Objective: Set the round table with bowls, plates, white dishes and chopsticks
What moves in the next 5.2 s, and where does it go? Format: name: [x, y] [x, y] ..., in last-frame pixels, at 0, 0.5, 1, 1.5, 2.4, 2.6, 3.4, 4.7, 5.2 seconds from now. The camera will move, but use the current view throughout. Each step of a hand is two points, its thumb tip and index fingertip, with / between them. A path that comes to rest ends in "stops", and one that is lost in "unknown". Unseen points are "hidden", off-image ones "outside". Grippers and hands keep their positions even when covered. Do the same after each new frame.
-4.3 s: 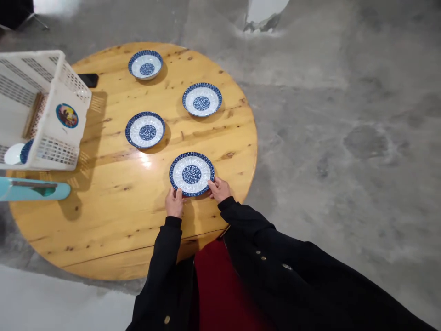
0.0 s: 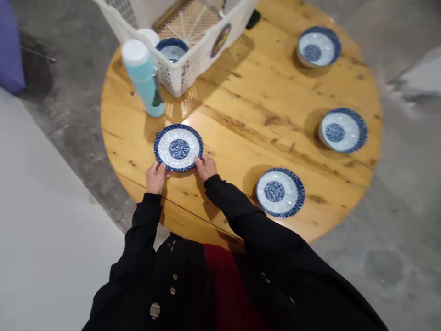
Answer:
blue and white patterned plate: [178, 148] [184, 145] [185, 153] [184, 156] [186, 152] [186, 152] [181, 153] [183, 149] [183, 149]
left hand: [168, 163]/[168, 167] [171, 159]/[169, 159] [173, 167]/[171, 166] [174, 167]/[172, 169] [172, 164]/[170, 164] [173, 163]/[171, 162] [167, 163]/[167, 164] [332, 287]/[329, 286] [393, 248]/[390, 250]
right hand: [194, 160]/[195, 162] [199, 200]/[198, 198] [199, 200]/[198, 198] [199, 201]/[200, 200] [200, 192]/[200, 193] [203, 194]/[203, 194] [202, 194]/[202, 195] [361, 327]/[335, 304] unknown

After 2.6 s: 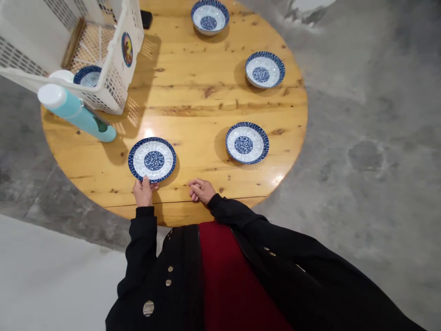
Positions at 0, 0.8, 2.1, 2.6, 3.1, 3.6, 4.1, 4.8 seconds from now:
left hand: [148, 175]/[148, 176] [144, 178]/[145, 179] [322, 194]/[320, 195] [343, 140]/[343, 142] [328, 107]/[327, 110] [339, 52]/[337, 56] [314, 44]/[313, 47] [290, 41]/[290, 43]
right hand: [188, 186]/[189, 186] [188, 186]/[189, 187] [359, 210]/[337, 207] unknown

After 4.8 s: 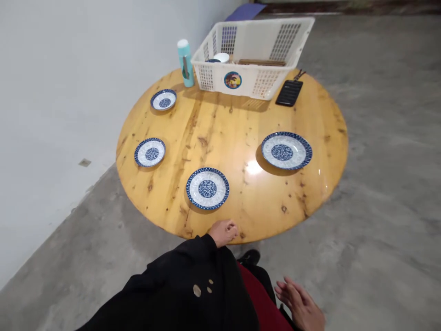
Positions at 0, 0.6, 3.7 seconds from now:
left hand: [234, 228]/[236, 231] [256, 210]/[255, 215] [189, 188]/[190, 194]
right hand: [287, 278]/[284, 277] [325, 237]/[317, 238] [333, 215]/[336, 222]

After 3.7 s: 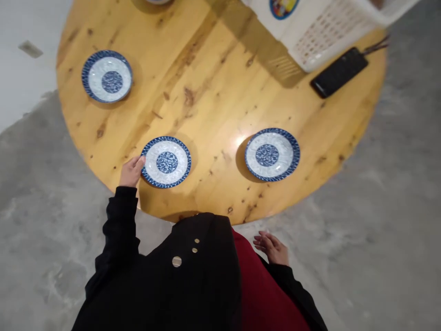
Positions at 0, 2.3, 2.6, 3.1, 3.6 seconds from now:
blue and white patterned plate: [166, 162] [179, 162] stops
left hand: [144, 158]/[145, 163] [342, 212]/[330, 209] [365, 195]/[354, 195] [401, 136]/[389, 140] [398, 107]/[371, 116]
right hand: [261, 234]/[261, 235] [363, 248]/[346, 244] [378, 228]/[357, 224] unknown

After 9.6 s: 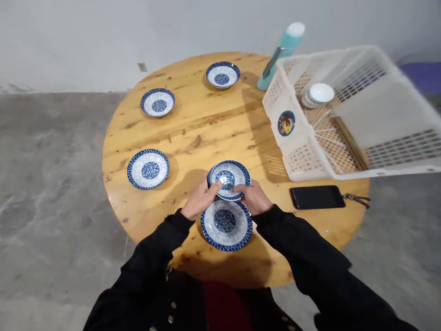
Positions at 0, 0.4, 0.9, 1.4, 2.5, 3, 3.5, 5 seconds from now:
stack of blue and white bowls: [229, 181] [206, 147] [203, 133] [204, 130] [207, 141] stops
small blue and white bowl: [229, 179] [208, 147] [205, 134] [205, 130] [238, 183] [232, 220] [234, 221] [233, 223]
right hand: [233, 189]/[231, 184] [210, 156]/[211, 150] [207, 142]/[208, 137] [210, 134]/[215, 135] [252, 189]/[251, 197] [245, 228]/[247, 234] [247, 230]/[249, 235] [242, 236]/[246, 245]

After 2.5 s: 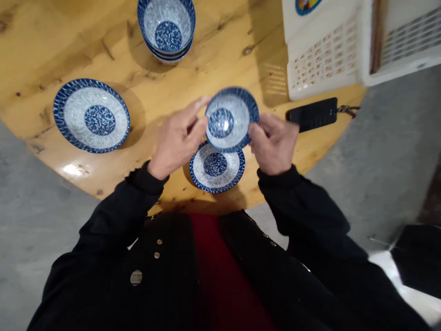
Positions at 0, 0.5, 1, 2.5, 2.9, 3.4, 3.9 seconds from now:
small blue and white bowl: [231, 120] [221, 166] stops
left hand: [206, 118]/[209, 101] [204, 162]/[215, 156] [187, 155]/[195, 152] [156, 167]/[165, 161] [148, 195]/[154, 187] [176, 265]/[180, 249] [170, 289]/[173, 273]
right hand: [251, 125]/[249, 138] [236, 171]/[237, 176] [239, 173]/[239, 175] [233, 180]/[236, 185] [237, 198]/[237, 195] [224, 251]/[221, 239] [206, 270]/[202, 257]

